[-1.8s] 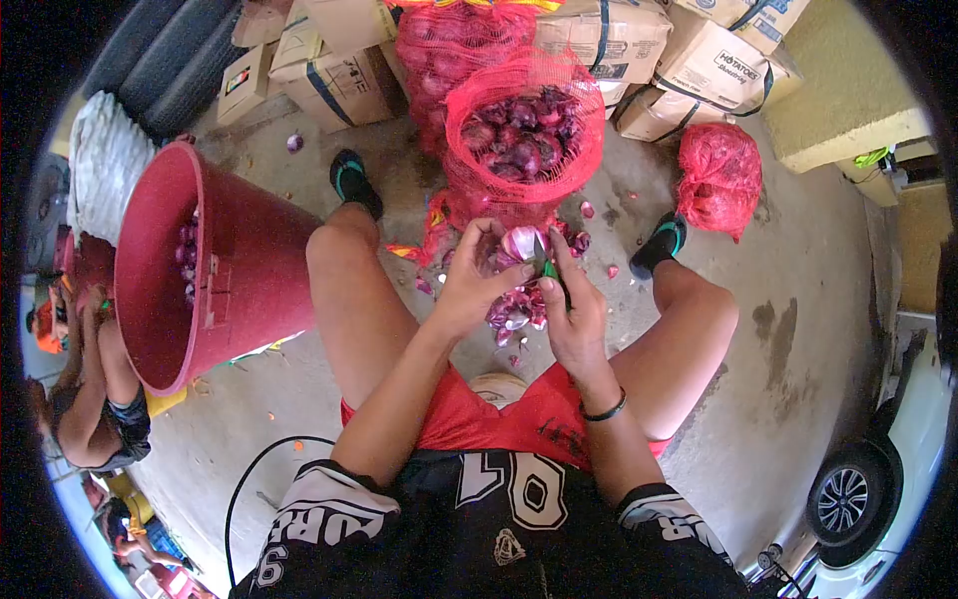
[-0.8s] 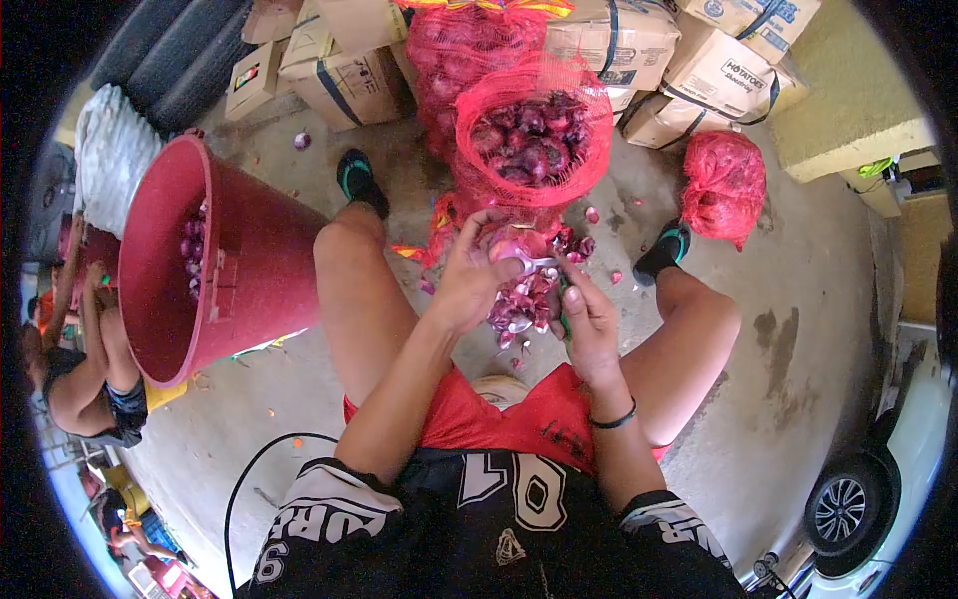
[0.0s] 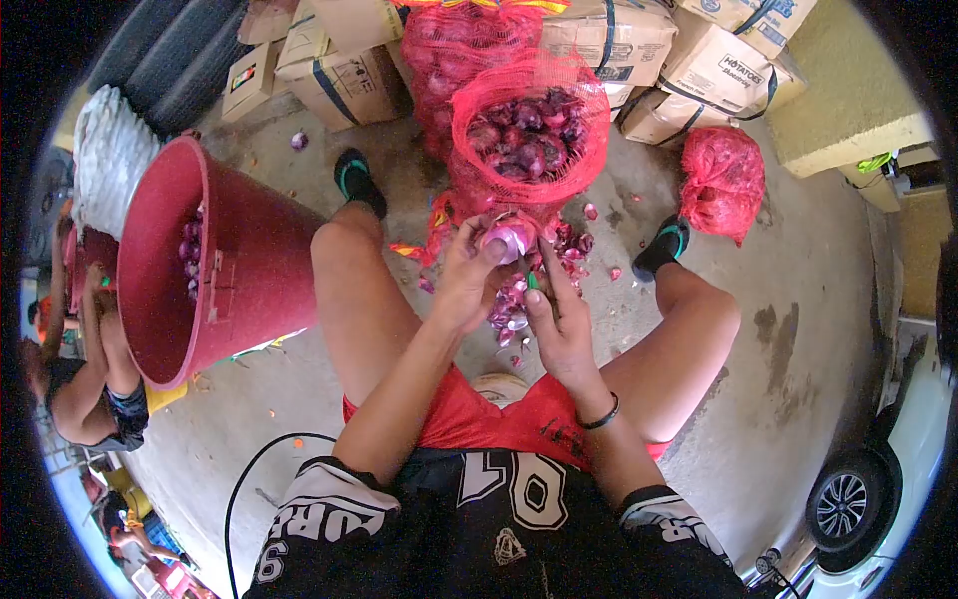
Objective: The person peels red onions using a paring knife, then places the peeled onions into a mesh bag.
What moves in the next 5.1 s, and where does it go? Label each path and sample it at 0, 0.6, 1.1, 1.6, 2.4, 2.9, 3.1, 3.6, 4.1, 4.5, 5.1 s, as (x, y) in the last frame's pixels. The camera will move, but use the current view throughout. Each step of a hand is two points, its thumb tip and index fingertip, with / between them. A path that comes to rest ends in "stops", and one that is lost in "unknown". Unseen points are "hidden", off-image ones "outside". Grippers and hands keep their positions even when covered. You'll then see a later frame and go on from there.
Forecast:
green-handled paring knife: (531, 279) (561, 284) (610, 275) (544, 279) (574, 286) (578, 276) (541, 286) (559, 274) (578, 282) (616, 271) (571, 281)
partly peeled red onion: (507, 240) (517, 248) (522, 257) (500, 241) (510, 247) (507, 235) (506, 237) (516, 250) (525, 265) (532, 288) (512, 240)
left hand: (499, 242)/(497, 220) (503, 249)/(510, 221) (504, 257)/(512, 218) (486, 231)/(491, 214) (485, 225)/(514, 222) (487, 237)/(499, 207) (503, 251)/(492, 205) (493, 241)/(511, 219) (514, 254)/(525, 232) (537, 305)/(542, 243) (502, 248)/(509, 207)
right hand: (536, 290)/(551, 242) (566, 273)/(558, 241) (641, 253)/(615, 251) (542, 294)/(560, 240) (580, 270)/(567, 242) (580, 281)/(582, 239) (541, 300)/(547, 250) (557, 287)/(557, 253) (554, 283)/(574, 247) (589, 266)/(593, 255) (563, 294)/(571, 256)

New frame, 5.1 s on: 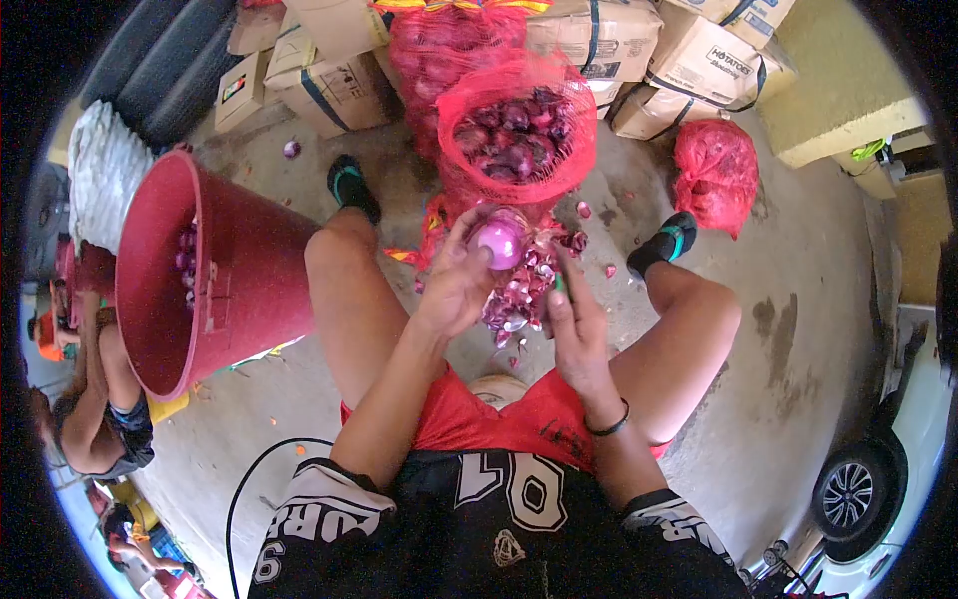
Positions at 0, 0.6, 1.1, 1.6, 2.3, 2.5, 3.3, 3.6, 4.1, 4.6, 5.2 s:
green-handled paring knife: (560, 280) (538, 283) (540, 285) (545, 281) (544, 288) (539, 285) (562, 285) (574, 283) (596, 292) (580, 299) (571, 284)
partly peeled red onion: (498, 241) (506, 250) (513, 257) (517, 257) (506, 258) (511, 263) (514, 268) (541, 271) (571, 281) (553, 272) (248, 228)
peeled red onion half: hidden hidden hidden hidden hidden hidden hidden (518, 274) (504, 280) (510, 308) (172, 212)
left hand: (488, 250)/(495, 208) (510, 275)/(495, 207) (516, 286)/(502, 215) (520, 293)/(504, 216) (511, 280)/(497, 218) (512, 289)/(497, 219) (505, 252)/(514, 245) (532, 287)/(535, 260) (507, 288)/(514, 257) (529, 275)/(533, 273) (202, 233)/(232, 192)
right hand: (551, 293)/(559, 255) (532, 295)/(552, 251) (534, 298)/(547, 261) (539, 291)/(547, 254) (540, 302)/(552, 261) (538, 299)/(550, 260) (531, 298)/(562, 241) (541, 295)/(564, 255) (586, 286)/(565, 277) (578, 275)/(559, 259) (547, 280)/(546, 256)

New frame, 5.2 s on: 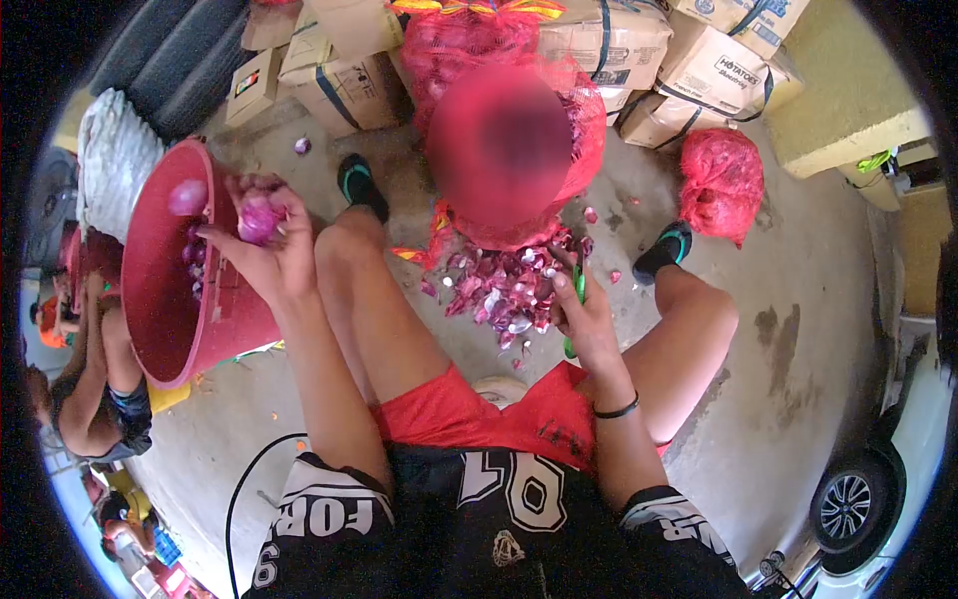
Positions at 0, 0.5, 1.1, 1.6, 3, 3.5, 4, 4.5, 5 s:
green-handled paring knife: (578, 285) (554, 274) (535, 282) (544, 282) (587, 288) (577, 283) (577, 296) (550, 284) (553, 280)
partly peeled red onion: (262, 217) (490, 230) (505, 240) (510, 252) (524, 267) (491, 229) (511, 245) (508, 242) (512, 254)
left hand: (216, 220)/(248, 181) (462, 225)/(485, 214) (502, 253)/(495, 215) (519, 282)/(506, 222) (512, 288)/(514, 226) (501, 248)/(481, 201) (518, 273)/(493, 218) (500, 253)/(490, 221) (505, 265)/(499, 222)
right hand: (555, 279)/(554, 256) (551, 286)/(548, 255) (535, 296)/(547, 247) (539, 294)/(552, 245) (597, 274)/(585, 242) (580, 277)/(579, 246) (580, 270)/(574, 241) (545, 297)/(561, 250) (556, 290)/(559, 250)

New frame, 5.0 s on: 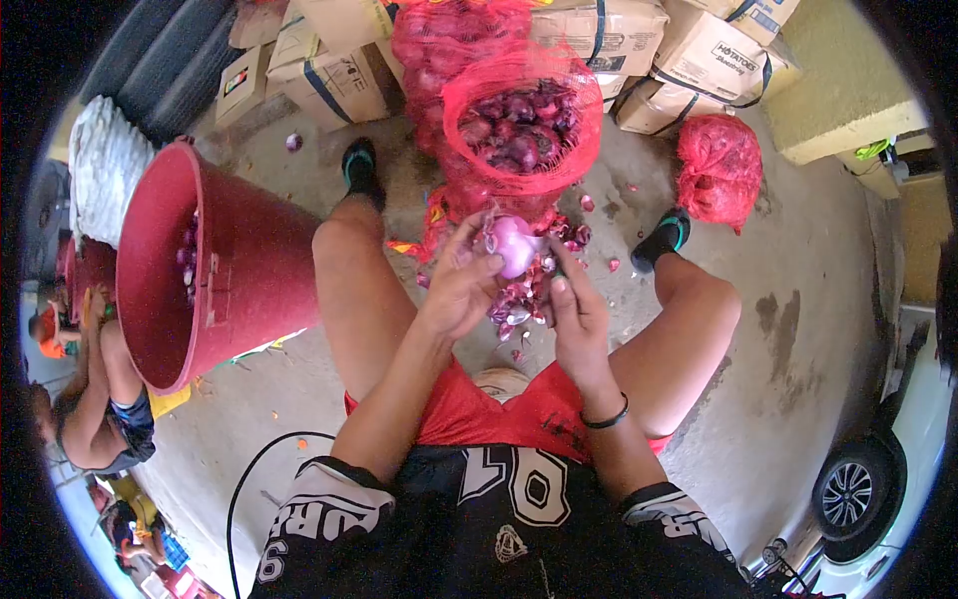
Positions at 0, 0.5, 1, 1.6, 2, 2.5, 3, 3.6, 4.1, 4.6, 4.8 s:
green-handled paring knife: (552, 273) (552, 281) (542, 275) (575, 258) (548, 264) (563, 249) (546, 270) (545, 269) (550, 281) (562, 300) (544, 307)
partly peeled red onion: (509, 247) (502, 250) (504, 258) (143, 193) (189, 226) stops
dark-skinned red onion: hidden hidden hidden hidden (520, 126) (497, 117) (510, 235) (516, 246) (518, 262) (522, 244) (503, 250)
left hand: (502, 258)/(494, 213) (511, 281)/(498, 221) (513, 282)/(504, 240) (184, 192)/(235, 128) (540, 145)/(522, 119) (511, 140)/(499, 91) (517, 268)/(500, 198) (522, 282)/(508, 213) (507, 268)/(509, 237) (505, 261)/(510, 220) (511, 264)/(513, 223)
right hand: (555, 283)/(557, 241) (551, 295)/(560, 248) (542, 286)/(539, 252) (580, 270)/(573, 235) (548, 279)/(550, 249) (568, 263)/(566, 226) (547, 288)/(557, 235) (548, 284)/(554, 239) (544, 292)/(547, 254) (569, 278)/(546, 255) (556, 286)/(533, 271)

